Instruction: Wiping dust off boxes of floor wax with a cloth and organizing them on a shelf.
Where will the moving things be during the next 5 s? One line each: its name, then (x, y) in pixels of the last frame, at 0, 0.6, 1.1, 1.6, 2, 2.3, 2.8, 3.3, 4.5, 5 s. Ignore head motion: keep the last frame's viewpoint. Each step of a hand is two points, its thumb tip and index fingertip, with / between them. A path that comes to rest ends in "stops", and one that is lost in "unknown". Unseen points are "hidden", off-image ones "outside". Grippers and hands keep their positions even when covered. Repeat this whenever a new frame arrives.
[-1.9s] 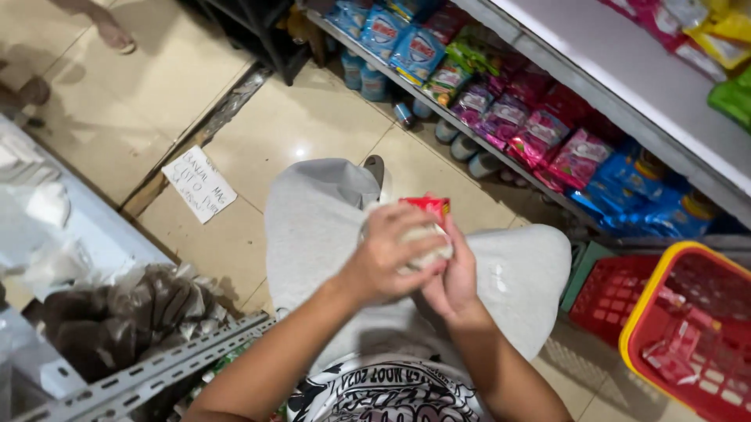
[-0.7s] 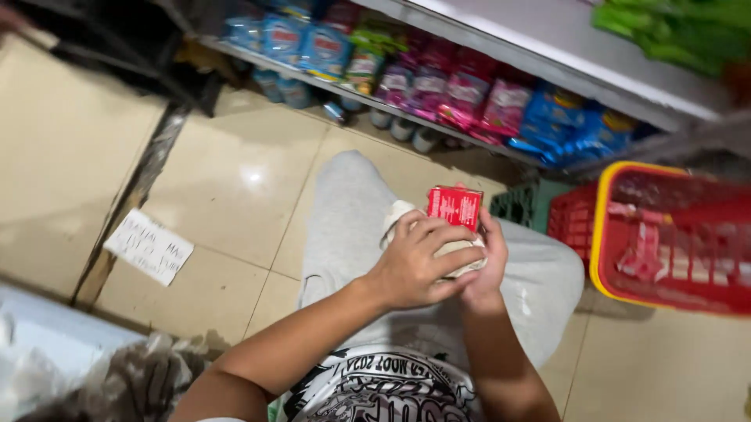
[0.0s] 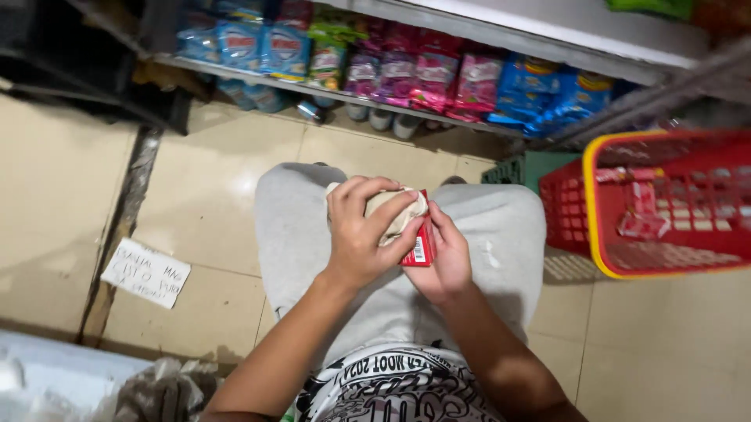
off-white cloth: (390, 212) (317, 232) (358, 216) (431, 195) (393, 230) (305, 230) (292, 249) (358, 220) (320, 246) (358, 232)
red floor wax box: (418, 237) (362, 242) (394, 236) (439, 246) (402, 200) (355, 250) (343, 258) (395, 242) (371, 212) (391, 196)
left hand: (421, 229)/(417, 203) (349, 235)/(327, 212) (386, 227)/(370, 199) (460, 217)/(458, 183) (415, 244)/(405, 212) (334, 236)/(309, 211) (326, 259)/(312, 236) (389, 241)/(382, 214) (344, 247)/(332, 223) (378, 227)/(356, 187)
right hand: (436, 204)/(406, 191) (366, 203)/(332, 196) (406, 201)/(376, 189) (466, 217)/(441, 198) (427, 206)/(395, 199) (358, 219)/(334, 200) (343, 221)/(324, 211) (401, 205)/(394, 187) (370, 205)/(378, 170) (389, 188)/(407, 153)

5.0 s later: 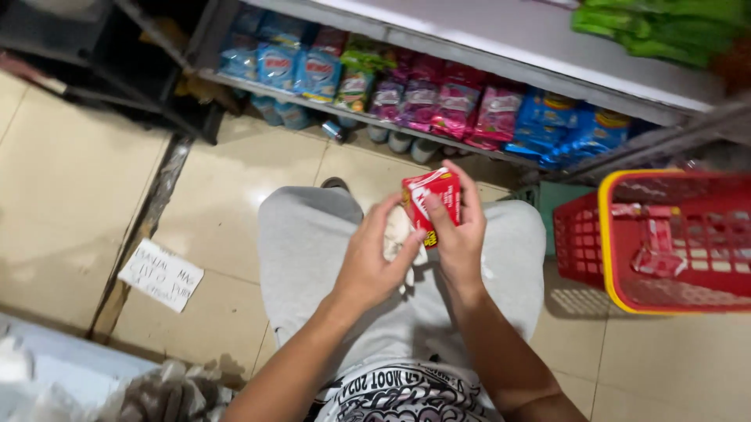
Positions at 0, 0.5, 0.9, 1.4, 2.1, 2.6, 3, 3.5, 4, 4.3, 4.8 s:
off-white cloth: (399, 236) (454, 236) (424, 232) (354, 215) (428, 188) (417, 217) (390, 206) (421, 205) (418, 205) (423, 233) (456, 235)
red floor wax box: (432, 204) (489, 208) (456, 200) (391, 226) (467, 200) (441, 188) (422, 199) (444, 201) (435, 220) (425, 193) (470, 195)
left hand: (420, 233)/(401, 192) (474, 235)/(460, 190) (443, 229)/(424, 193) (378, 208)/(356, 181) (447, 191)/(416, 164) (432, 212)/(424, 186) (413, 206)/(390, 169) (442, 216)/(439, 176) (438, 211)/(437, 170) (440, 245)/(448, 205) (470, 257)/(489, 216)
right hand: (433, 195)/(451, 163) (491, 197)/(511, 171) (455, 193)/(471, 168) (392, 209)/(398, 180) (503, 190)/(492, 156) (456, 189)/(463, 155) (440, 193)/(434, 160) (468, 184)/(454, 151) (448, 188)/(433, 165) (452, 185)/(435, 163) (504, 181)/(484, 159)

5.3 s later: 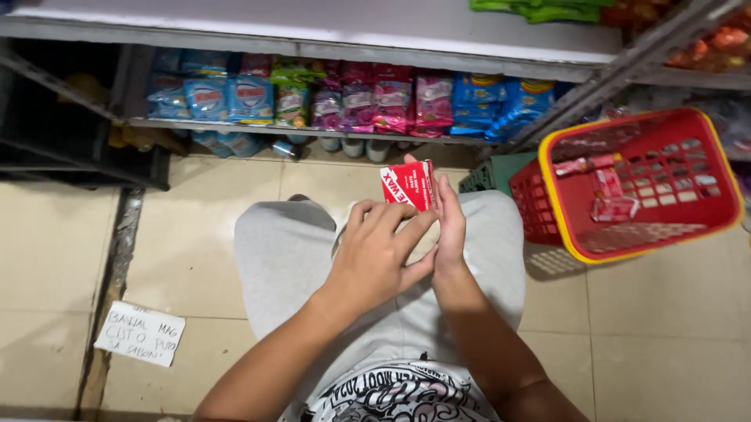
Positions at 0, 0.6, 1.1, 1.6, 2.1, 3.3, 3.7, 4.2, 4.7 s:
off-white cloth: (411, 238) (310, 233) (389, 233) (448, 236) (341, 237) (386, 232) (335, 218) (231, 221) (247, 210)
red floor wax box: (410, 190) (334, 187) (413, 177) (466, 189) (369, 193) (422, 183) (389, 203) (363, 207) (365, 201)
left hand: (426, 249)/(426, 209) (329, 232)/(305, 200) (408, 233)/(389, 196) (464, 239)/(454, 201) (356, 236)/(335, 207) (402, 231)/(386, 199) (354, 213)/(337, 179) (340, 222)/(330, 188) (349, 220)/(340, 187)
right hand: (443, 180)/(413, 161) (337, 203)/(348, 147) (417, 196)/(436, 147) (483, 191)/(489, 161) (375, 186)/(380, 153) (428, 171)/(439, 140) (392, 212)/(408, 161) (366, 222)/(364, 192) (368, 217)/(371, 188)

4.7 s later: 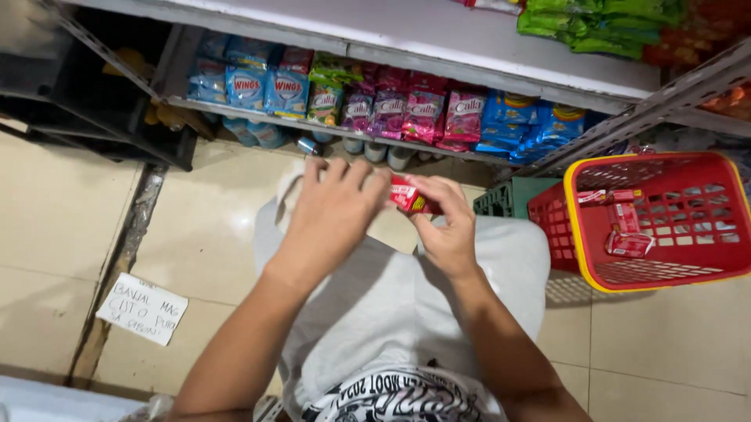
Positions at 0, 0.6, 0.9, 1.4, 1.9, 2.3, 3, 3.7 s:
off-white cloth: (297, 185) (346, 211) (362, 214) (394, 218) (421, 221) (394, 208) (388, 182) (421, 206)
red floor wax box: (406, 195) (414, 196) (416, 193) (428, 187) (442, 186) (436, 177) (435, 154) (441, 146)
left hand: (392, 210)/(388, 176) (415, 231)/(416, 202) (414, 224)/(405, 192) (439, 232)/(433, 199) (455, 232)/(453, 194) (445, 227)/(441, 190) (415, 185)/(392, 156) (445, 204)/(410, 121)
right hand: (406, 211)/(414, 183) (436, 178)/(422, 160) (437, 170)/(408, 151) (453, 172)/(423, 156) (482, 165)/(436, 141) (471, 171)/(432, 136) (446, 162)/(468, 144) (450, 148)/(474, 102)

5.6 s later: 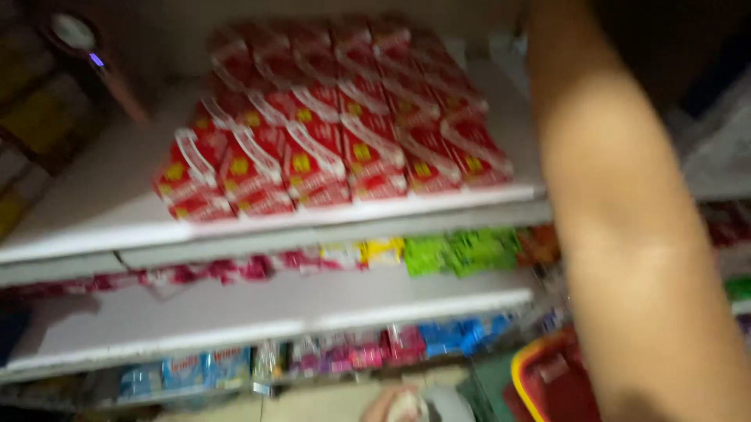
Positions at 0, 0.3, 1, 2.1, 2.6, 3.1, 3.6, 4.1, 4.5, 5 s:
off-white cloth: (406, 408) outside outside outside outside outside outside outside outside outside
red floor wax box: hidden hidden (577, 369) (550, 333) outside outside outside outside outside outside
left hand: (414, 411)/(411, 388) (399, 418)/(399, 395) outside outside outside outside outside outside outside outside
right hand: (432, 19)/(420, 0) (514, 113)/(514, 104) (606, 365)/(593, 356) (567, 361)/(572, 331) outside outside outside outside outside outside

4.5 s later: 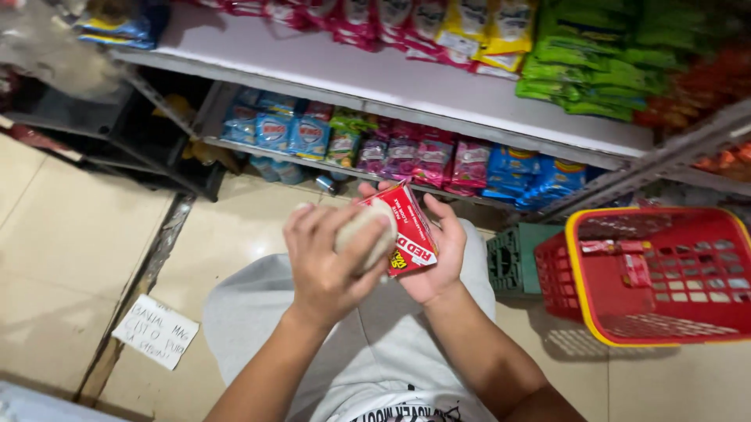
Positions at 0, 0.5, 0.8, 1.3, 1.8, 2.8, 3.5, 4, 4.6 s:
off-white cloth: (365, 237) (384, 221) (466, 257) (443, 239) (343, 226) (453, 256) (395, 253) (396, 240) (428, 219)
red floor wax box: (402, 230) (426, 228) (486, 232) (476, 243) (394, 228) (471, 231) (415, 227) (418, 229) (460, 240)
left hand: (390, 256)/(383, 217) (409, 237)/(400, 199) (470, 289)/(492, 256) (454, 265)/(467, 228) (361, 240)/(347, 206) (464, 278)/(469, 242) (407, 280)/(413, 243) (408, 266)/(412, 225) (449, 230)/(436, 194)
right hand: (430, 196)/(383, 184) (456, 195)/(419, 177) (525, 218)/(482, 188) (510, 219)/(472, 195) (427, 199)/(392, 183) (523, 214)/(483, 193) (462, 215)/(411, 187) (459, 212)/(413, 191) (497, 224)/(459, 197)

